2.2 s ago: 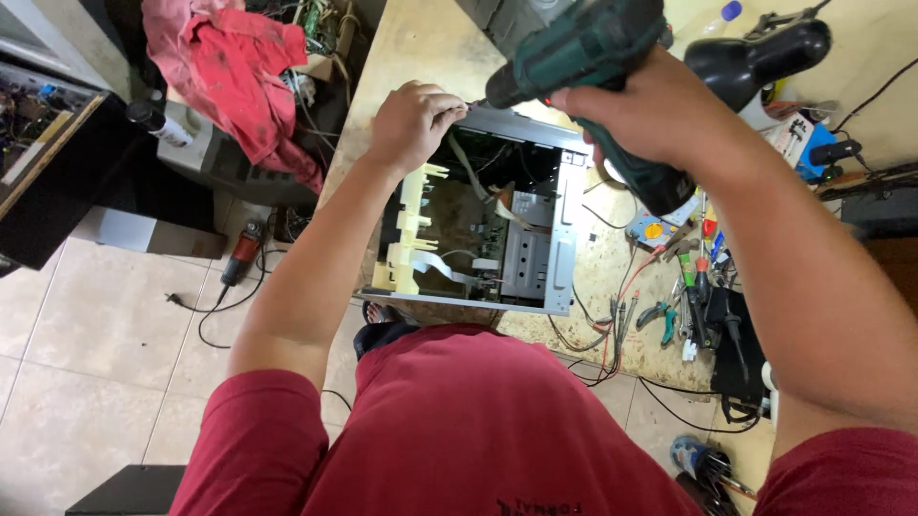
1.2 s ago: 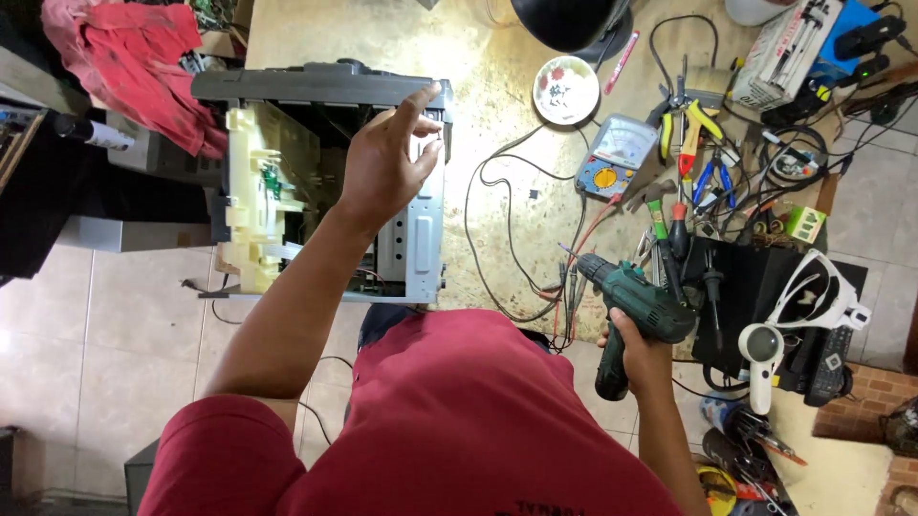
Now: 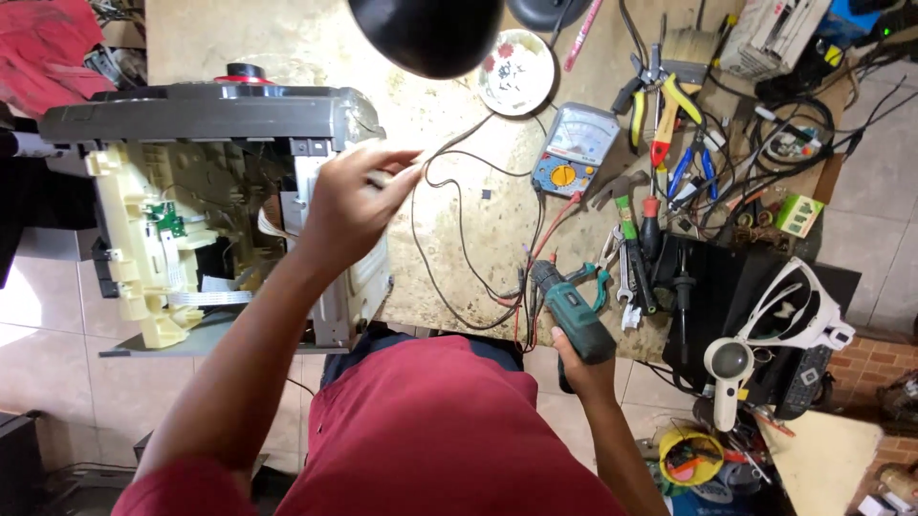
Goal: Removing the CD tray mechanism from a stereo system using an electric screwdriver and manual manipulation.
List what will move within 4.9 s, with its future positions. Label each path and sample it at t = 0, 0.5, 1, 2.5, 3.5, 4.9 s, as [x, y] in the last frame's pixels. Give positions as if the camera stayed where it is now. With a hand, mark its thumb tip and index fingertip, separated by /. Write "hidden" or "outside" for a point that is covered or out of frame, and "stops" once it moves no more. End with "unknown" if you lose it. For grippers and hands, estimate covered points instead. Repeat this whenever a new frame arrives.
teal cordless electric screwdriver: [577, 318] [534, 282] [463, 319] stops
open stereo system with CD tray mechanism: [222, 215] [222, 215] [316, 192] [185, 196] [277, 196] [250, 191]
left hand: [418, 173]/[416, 153] [63, 265]/[70, 257] [198, 291]/[241, 290] [62, 285]/[68, 288] [81, 225]/[151, 191] outside/[5, 121]
right hand: [557, 332]/[559, 338] [538, 316]/[555, 274] [377, 218]/[360, 185] [81, 106]/[75, 25] [229, 125]/[206, 59] [312, 241]/[378, 213]

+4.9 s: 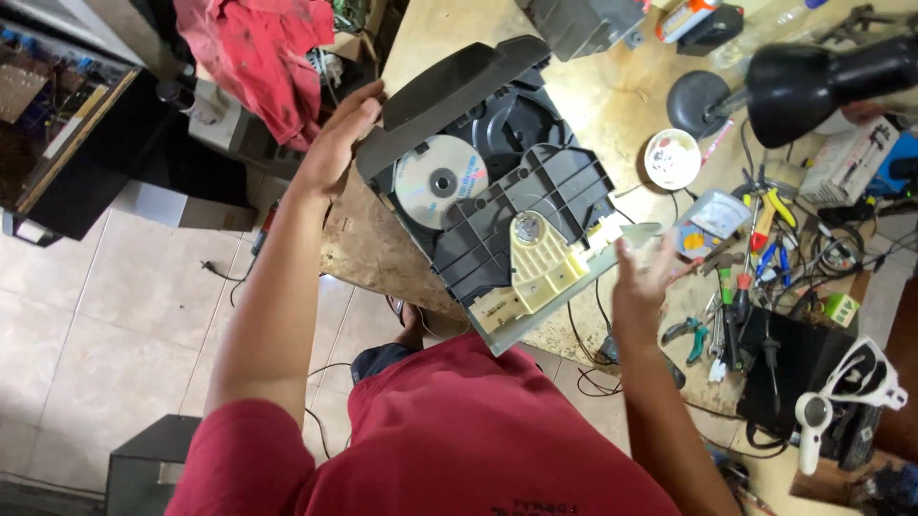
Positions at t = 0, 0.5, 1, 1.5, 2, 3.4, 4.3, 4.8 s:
teal cordless electric screwdriver: [611, 351] [611, 351] [611, 351] [632, 331] [620, 343] [473, 362] [489, 367] [499, 374]
open stereo system with CD tray mechanism: [491, 193] [493, 169] [503, 153] [502, 164] stops
left hand: [370, 106]/[386, 89] [386, 179]/[366, 127] [449, 227]/[394, 208] [462, 288]/[428, 272] [417, 250]/[454, 257] [490, 263]/[483, 238] [492, 267]/[491, 269] [496, 273]/[490, 274]
right hand: [626, 235]/[660, 227] [623, 159]/[613, 175] unknown

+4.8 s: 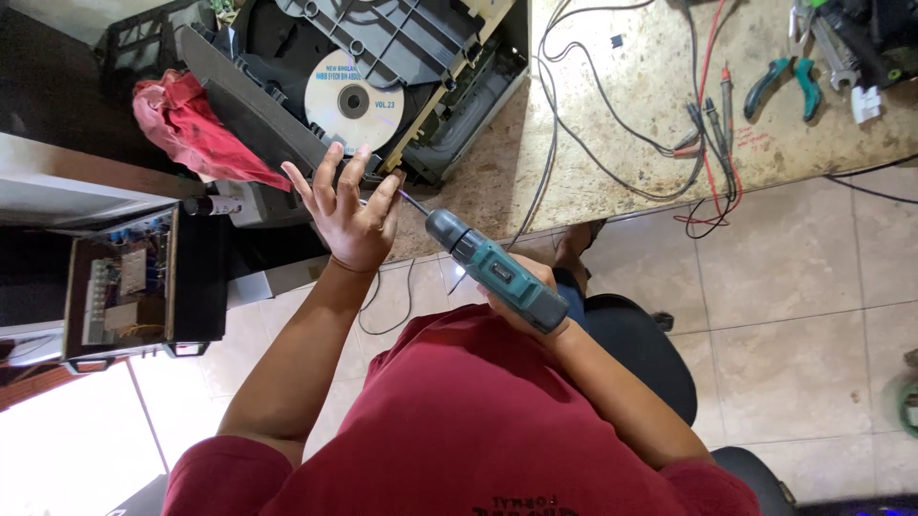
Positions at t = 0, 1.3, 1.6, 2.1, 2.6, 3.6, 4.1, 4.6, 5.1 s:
teal cordless electric screwdriver: [499, 274] [699, 131] [707, 118] stops
open stereo system with CD tray mechanism: [373, 69] [373, 69] [373, 69] [373, 69] [377, 44] [368, 58] [381, 61] [374, 49] [359, 50]
left hand: [403, 175]/[395, 180] outside outside/[614, 8] [439, 130]/[445, 122] outside/[251, 39] [243, 28]/[246, 50] unknown
right hand: [484, 285]/[494, 290] [726, 156]/[736, 100] [733, 132]/[741, 68] [512, 141]/[499, 122] [426, 123]/[427, 119] [395, 149]/[429, 118] [424, 160]/[445, 129] [417, 148]/[427, 121] [522, 8]/[505, 40]

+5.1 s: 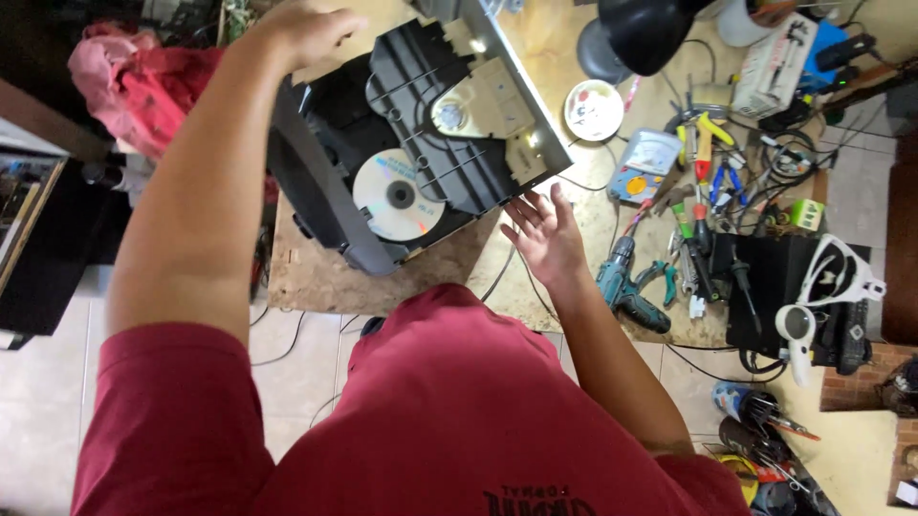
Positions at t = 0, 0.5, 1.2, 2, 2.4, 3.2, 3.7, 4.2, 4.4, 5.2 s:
open stereo system with CD tray mechanism: [419, 151] [434, 142] [429, 142] [432, 145] [440, 137] [404, 176] [365, 191] [413, 182] [438, 185] [429, 202]
left hand: [359, 25]/[339, 9] outside/[436, 14] outside outside/[425, 30] [373, 72]/[325, 27] [277, 225]/[250, 206] [220, 204]/[206, 184] [266, 146]/[273, 123] [298, 110]/[310, 95] [354, 275]/[334, 290]
right hand: [556, 188]/[524, 188] [580, 171]/[522, 165] [580, 165]/[524, 164] [527, 177]/[521, 178] [557, 178]/[571, 154] [500, 273]/[492, 265] [502, 183]/[533, 124] [556, 190]/[553, 192] [559, 245]/[555, 235] [513, 209]/[498, 210]

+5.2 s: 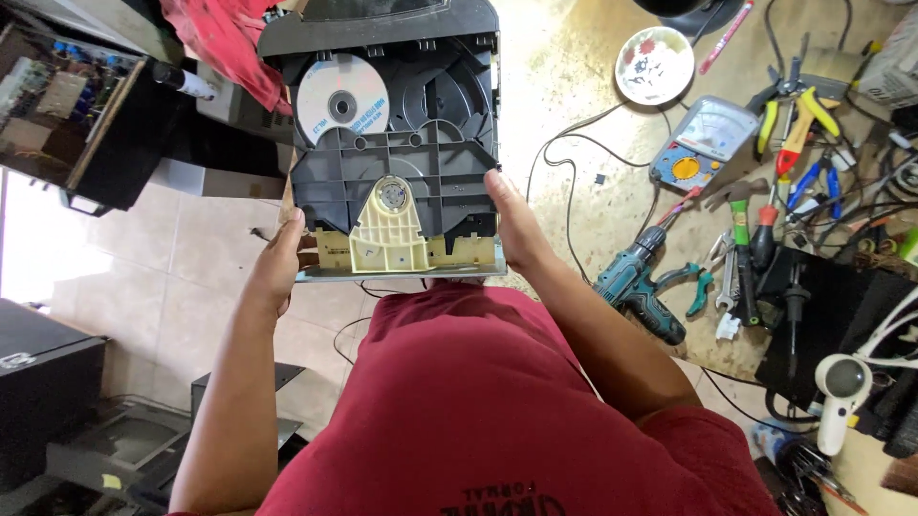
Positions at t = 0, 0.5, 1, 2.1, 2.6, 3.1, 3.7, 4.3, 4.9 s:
open stereo system with CD tray mechanism: [397, 146] [396, 152] [398, 157] [395, 166] [395, 154] [400, 149] stops
left hand: [299, 208]/[299, 220] [332, 237]/[313, 218] [324, 230]/[318, 241] [333, 248]/[322, 239] [290, 213]/[272, 192] unknown
right hand: [492, 170]/[496, 169] [493, 187]/[486, 187] [489, 237]/[501, 209] [486, 245]/[477, 230] [492, 256]/[481, 243] [482, 244]/[476, 251] [482, 249]/[477, 253] [481, 251]/[471, 248] [483, 248]/[470, 245]

